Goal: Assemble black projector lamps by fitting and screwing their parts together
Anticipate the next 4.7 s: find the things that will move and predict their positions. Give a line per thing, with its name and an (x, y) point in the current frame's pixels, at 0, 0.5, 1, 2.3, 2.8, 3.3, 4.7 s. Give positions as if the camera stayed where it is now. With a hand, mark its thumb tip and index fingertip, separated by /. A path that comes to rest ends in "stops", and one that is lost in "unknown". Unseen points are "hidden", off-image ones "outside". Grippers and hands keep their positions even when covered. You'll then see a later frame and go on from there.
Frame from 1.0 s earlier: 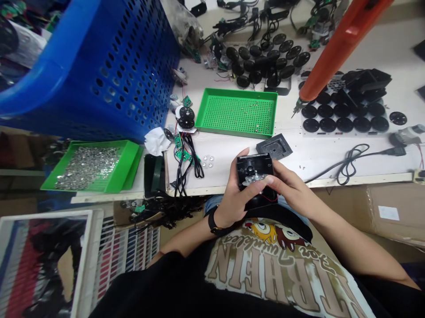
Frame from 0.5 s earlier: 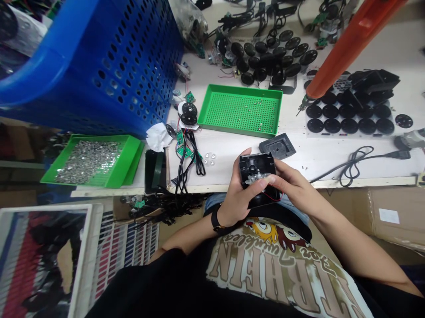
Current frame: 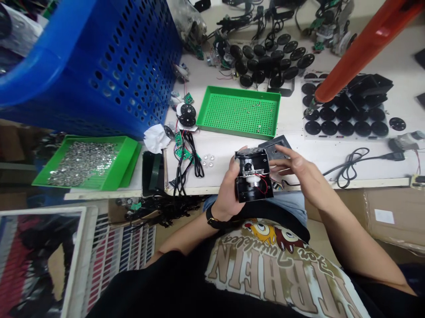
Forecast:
black lamp housing half with motor and power cord: (253, 175) (248, 170) (225, 160) (237, 157) (240, 159) (240, 158) (234, 158)
left hand: (242, 161)/(247, 146) (229, 150)/(239, 142) (201, 140)/(217, 134) (222, 137)/(234, 136) unknown
right hand: (293, 156)/(273, 147) (271, 173)/(265, 165) (285, 152)/(283, 142) (273, 164)/(270, 161) (247, 175)/(243, 173) (248, 172)/(250, 168) (268, 178)/(264, 174)

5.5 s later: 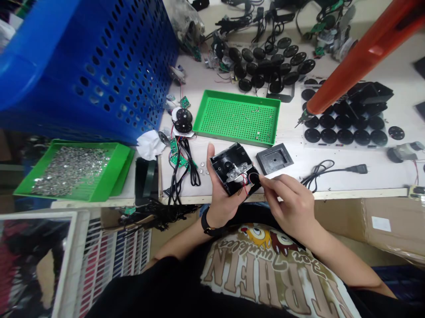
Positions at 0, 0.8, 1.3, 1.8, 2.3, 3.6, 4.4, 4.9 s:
black lamp housing half with motor and power cord: (234, 170) (230, 170) (231, 167) (231, 167) (236, 167) (232, 162) (252, 165) (249, 175)
black lamp housing cover with bracket: (421, 115) (421, 115) (421, 115) (421, 115) (421, 115) outside outside (268, 191)
left hand: (254, 186)/(210, 147) (252, 181)/(199, 148) (251, 178)/(204, 143) (250, 175)/(208, 144) (248, 177)/(224, 145) (244, 169)/(227, 142) (263, 176)/(234, 140) (249, 185)/(233, 146)
right hand: (268, 186)/(258, 181) (264, 186)/(257, 185) (265, 183)/(256, 183) (259, 187)/(252, 182) (267, 186)/(264, 178) outside (394, 132)/outside (266, 197)/(303, 155)

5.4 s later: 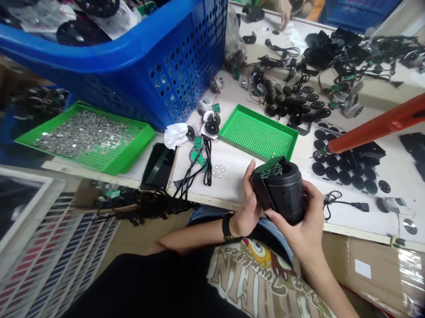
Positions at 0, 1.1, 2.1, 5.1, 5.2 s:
black lamp housing half with motor and power cord: hidden (261, 190) (256, 195) (243, 184) (243, 181)
black lamp housing cover with bracket: (283, 189) (276, 189) (278, 180) (254, 163) (253, 159)
orange electric screwdriver: (379, 127) (379, 127) (379, 127) (392, 124) (389, 111)
right hand: (266, 209)/(298, 180) (265, 211)/(295, 178) (256, 213)/(281, 176) (363, 129)/(400, 118) (357, 113)/(367, 109)

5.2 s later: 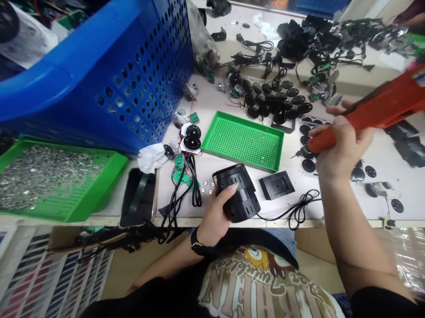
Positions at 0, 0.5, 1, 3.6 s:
black lamp housing half with motor and power cord: (235, 199) (237, 196) (243, 196) (246, 194)
black lamp housing cover with bracket: (238, 192) (239, 190) (245, 190) (249, 187)
orange electric screwdriver: (372, 111) (334, 115) (337, 140) (339, 239)
left hand: (236, 183)/(235, 180) (239, 181)/(236, 178) (248, 181)/(244, 177) (246, 186)/(233, 171)
right hand: (341, 115)/(349, 109) (297, 122)/(300, 124) (312, 138)/(304, 135) (343, 247)/(342, 218)

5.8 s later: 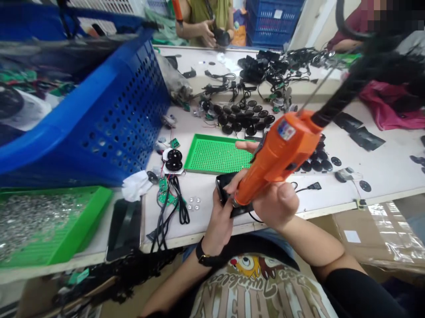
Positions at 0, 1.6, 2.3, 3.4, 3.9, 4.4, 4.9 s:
black lamp housing half with motor and power cord: (232, 196) (229, 198) (230, 202) (219, 203) (225, 203) (234, 213) (236, 171)
black lamp housing cover with bracket: (232, 190) (229, 192) (231, 196) (220, 196) (226, 197) (235, 207) (237, 164)
orange electric screwdriver: (276, 157) hidden (266, 209) hidden (303, 189) (311, 158) (318, 120)
left hand: (235, 191)/(227, 180) (232, 191)/(223, 182) (234, 194)/(224, 184) (215, 200)/(212, 181) (223, 202)/(216, 183) (228, 214)/(236, 191) (232, 162)/(241, 159)

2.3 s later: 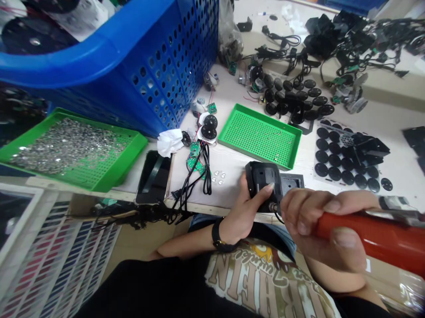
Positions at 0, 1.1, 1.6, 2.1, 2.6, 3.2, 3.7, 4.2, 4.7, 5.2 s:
black lamp housing half with motor and power cord: (262, 190) (251, 186) (257, 189) (265, 204) (280, 159) (274, 183) (274, 193) (277, 196) (274, 195) (270, 200)
black lamp housing cover with bracket: (265, 184) (254, 181) (260, 184) (267, 198) (284, 153) (277, 176) (277, 186) (280, 191) (277, 189) (273, 194)
orange electric screwdriver: (372, 237) hidden outside outside outside outside outside outside outside outside
left hand: (272, 184)/(257, 168) (250, 184)/(247, 161) (258, 188)/(250, 165) (263, 203)/(269, 181) (281, 149)/(289, 148) (288, 184)/(280, 164) (285, 191)/(280, 169) (288, 197)/(281, 173) (291, 195)/(279, 175) (288, 200)/(278, 180)

